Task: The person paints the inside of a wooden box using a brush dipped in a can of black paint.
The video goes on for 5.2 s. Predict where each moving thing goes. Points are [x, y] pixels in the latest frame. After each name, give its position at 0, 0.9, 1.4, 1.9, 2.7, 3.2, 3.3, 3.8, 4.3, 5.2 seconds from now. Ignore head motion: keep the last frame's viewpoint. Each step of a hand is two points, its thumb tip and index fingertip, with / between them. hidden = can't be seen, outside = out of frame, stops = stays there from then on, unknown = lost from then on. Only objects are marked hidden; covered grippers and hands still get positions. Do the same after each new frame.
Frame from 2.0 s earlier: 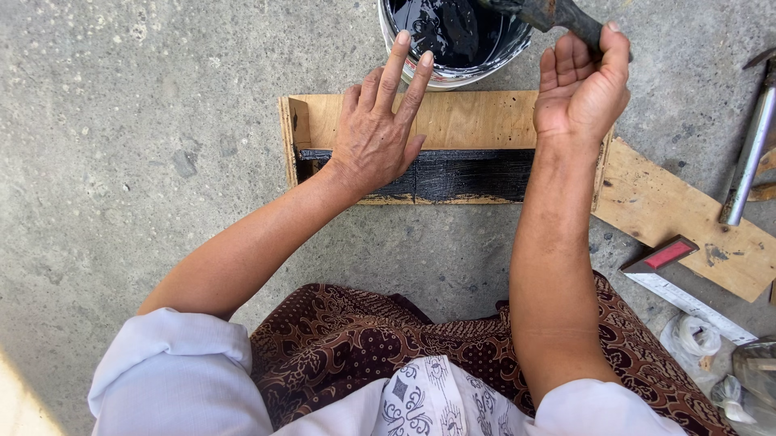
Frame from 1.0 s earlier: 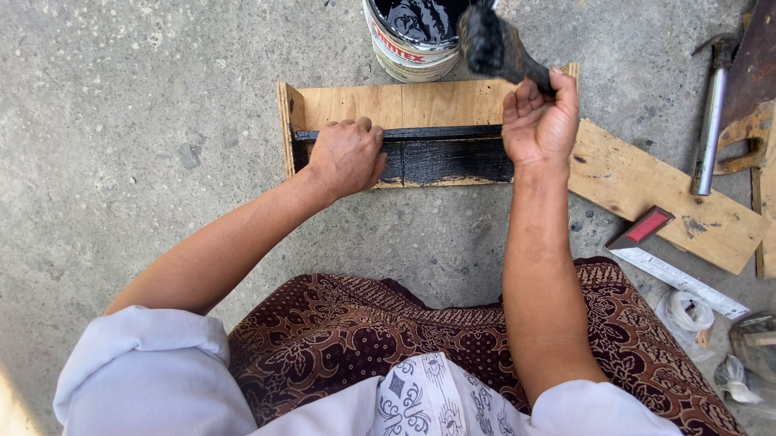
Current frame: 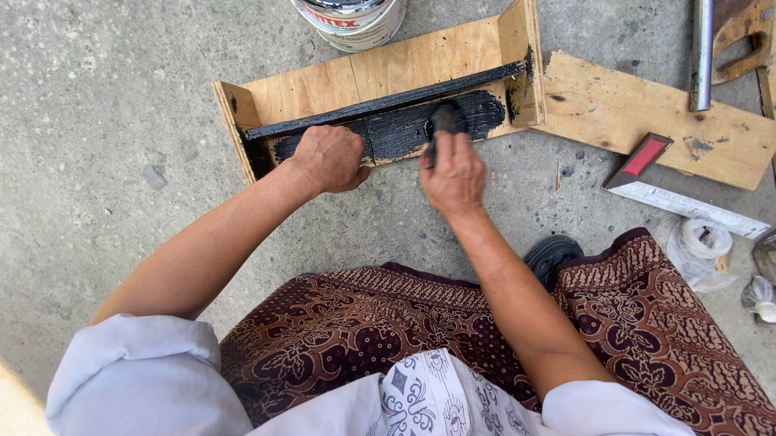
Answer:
paintbrush with dark, red-tipped handle: [444, 128] [400, 148] [446, 138] [510, 113] [487, 116] [512, 94] [514, 98] [510, 104] [506, 103] [494, 113]
left hand: [364, 173]/[340, 166] [352, 207]/[328, 202] [352, 207]/[326, 202] [352, 206]/[325, 200] [356, 204]/[325, 200] [356, 204]/[325, 200] [358, 206]/[328, 201] [359, 206]/[330, 201] [360, 205]/[337, 198] [374, 209]/[353, 197]
right hand: [428, 144]/[443, 132] [399, 167]/[404, 157] [428, 156]/[437, 150] [509, 116]/[510, 112] [479, 130]/[486, 123] [507, 101]/[515, 89] [514, 95]/[522, 83] [508, 108]/[513, 107] [514, 114]/[519, 104] [509, 120]/[504, 109]

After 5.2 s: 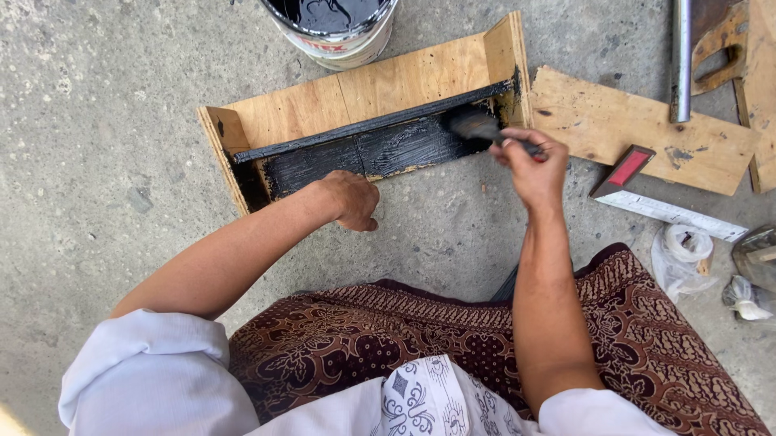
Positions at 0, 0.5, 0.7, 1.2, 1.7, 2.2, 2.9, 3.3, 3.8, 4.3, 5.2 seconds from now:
paintbrush with dark, red-tipped handle: [491, 133] [372, 160] [359, 161] [426, 130] [334, 175] [313, 185] [350, 172] [369, 166] [325, 171] [331, 166] [375, 186]
left hand: [376, 231]/[354, 218] [348, 249]/[323, 245] [338, 258]/[314, 252] [332, 254]/[309, 253] [313, 260]/[308, 259] [326, 272]/[315, 266] [330, 264]/[323, 257] [333, 265]/[321, 257] [342, 264]/[322, 257] [344, 263]/[325, 254] [325, 234]/[321, 235]
right hand: [507, 140]/[502, 129] [365, 173]/[373, 168] [346, 175]/[355, 168] [430, 130]/[427, 129] [346, 176]/[339, 167] [317, 181]/[320, 181] [359, 171]/[361, 170] [381, 160]/[383, 163] [335, 164]/[335, 162] [340, 163]/[341, 164] [369, 207]/[376, 202]

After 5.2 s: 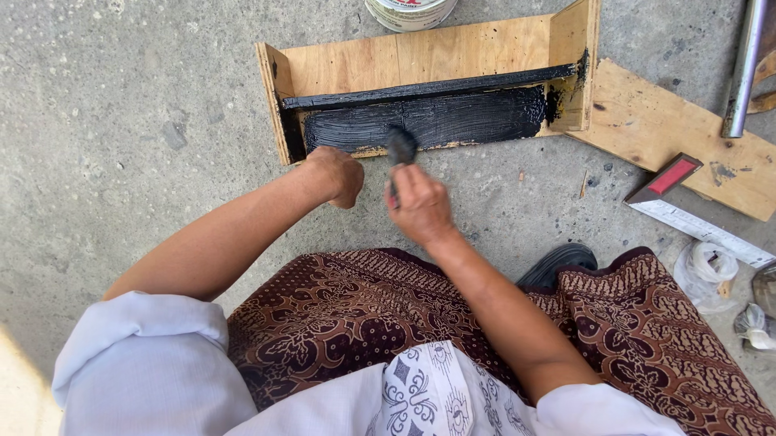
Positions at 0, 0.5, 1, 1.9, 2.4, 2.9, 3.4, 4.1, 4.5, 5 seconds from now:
paintbrush with dark, red-tipped handle: [399, 157] [456, 132] [405, 139] [412, 123] [414, 129] [362, 127] [442, 125] [417, 128] [424, 130] [395, 142]
left hand: [342, 198]/[337, 200] [335, 210]/[338, 200] [335, 222]/[330, 210] [340, 222]/[329, 211] [340, 223]/[329, 210] [340, 229]/[329, 216] [344, 222]/[332, 211] stops
right hand: [390, 178]/[397, 174] [467, 134]/[466, 132] [414, 144]/[410, 140] [417, 138]/[413, 125] [433, 140]/[419, 131] [376, 131]/[369, 119] [457, 135]/[448, 123] [429, 141]/[417, 129] [446, 141]/[435, 132] [415, 161]/[402, 153]

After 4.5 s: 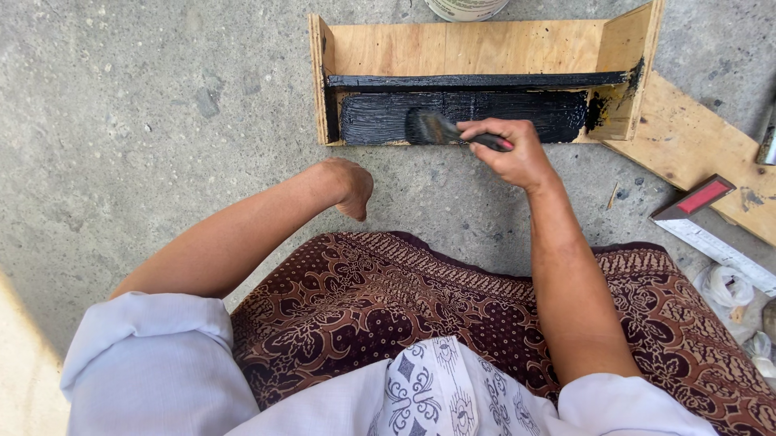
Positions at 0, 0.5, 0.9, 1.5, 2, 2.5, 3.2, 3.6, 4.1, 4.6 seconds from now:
paintbrush with dark, red-tipped handle: [455, 132] [425, 142] [418, 142] [434, 139] [468, 132] [452, 140] [420, 142] [540, 135] [533, 146] [581, 130]
left hand: [362, 219]/[352, 205] [367, 218]/[354, 205] [368, 217]/[354, 206] [370, 214]/[356, 204] [380, 197]/[355, 190] [380, 197]/[355, 190] [376, 207]/[354, 196] [382, 202]/[357, 193] stops
right hand: [475, 145]/[466, 136] [443, 162]/[431, 154] [436, 159]/[424, 153] [453, 159]/[438, 150] [484, 146]/[475, 134] [471, 154]/[460, 146] [439, 160]/[430, 156] [547, 150]/[542, 140] [548, 161]/[540, 150] [578, 147]/[567, 136]

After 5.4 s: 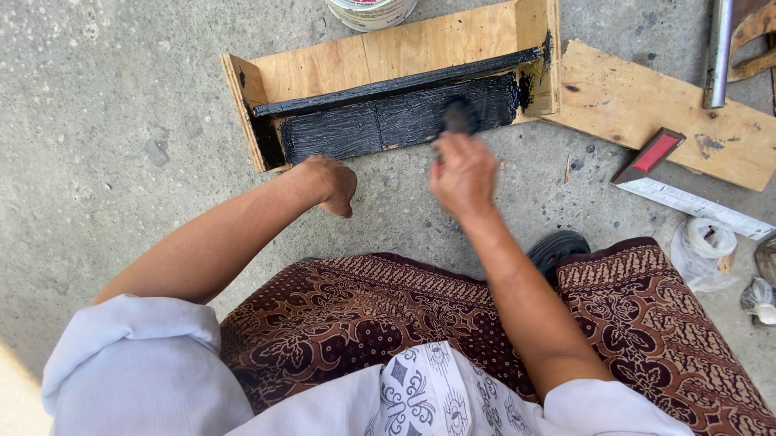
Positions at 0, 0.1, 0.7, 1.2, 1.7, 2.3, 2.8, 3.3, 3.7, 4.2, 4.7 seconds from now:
paintbrush with dark, red-tipped handle: [453, 127] [388, 154] [416, 135] [452, 122] [433, 141] [394, 159] [467, 108] [359, 129] [400, 104] [326, 120] [396, 121]
left hand: [351, 217]/[336, 206] [349, 220]/[336, 206] [351, 220]/[338, 204] [350, 222]/[336, 208] [349, 220]/[332, 207] [349, 217]/[333, 203] [348, 221]/[328, 211] [343, 224]/[326, 213] [344, 232]/[326, 223] [343, 233]/[325, 222] [352, 222]/[335, 209]
right hand: [436, 158]/[439, 151] [381, 190]/[379, 182] [404, 167]/[404, 162] [466, 139]/[459, 136] [453, 154]/[444, 148] [405, 179]/[397, 182] [452, 133]/[437, 131] [369, 159]/[360, 160] [397, 125]/[387, 126] [333, 146]/[333, 145] [413, 140]/[405, 135]

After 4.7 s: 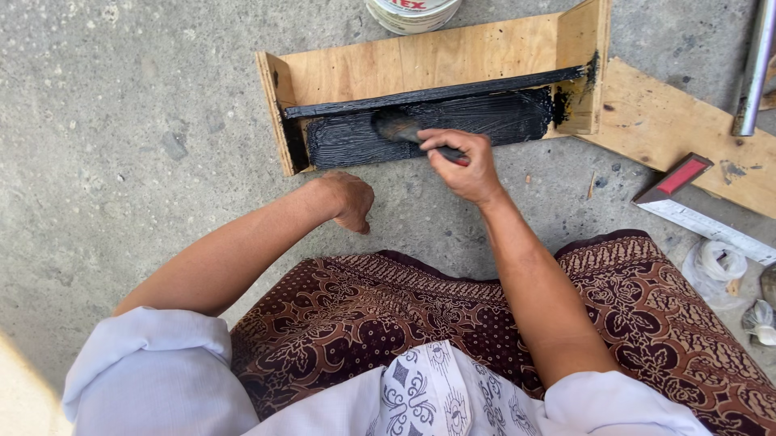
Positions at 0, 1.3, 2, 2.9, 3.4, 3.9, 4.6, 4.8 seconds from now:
paintbrush with dark, red-tipped handle: [416, 134] [522, 118] [498, 134] [509, 108] outside outside outside outside
left hand: [368, 235]/[351, 220] [392, 222]/[374, 207] [384, 225]/[369, 208] [387, 222]/[362, 205] [419, 105]/[406, 4] [406, 77]/[403, 4] [406, 68]/[400, 7] [404, 67]/[399, 3]
right hand: [433, 154]/[425, 150] [513, 138]/[526, 126] [487, 143]/[496, 135] [532, 101]/[528, 96] outside outside outside outside

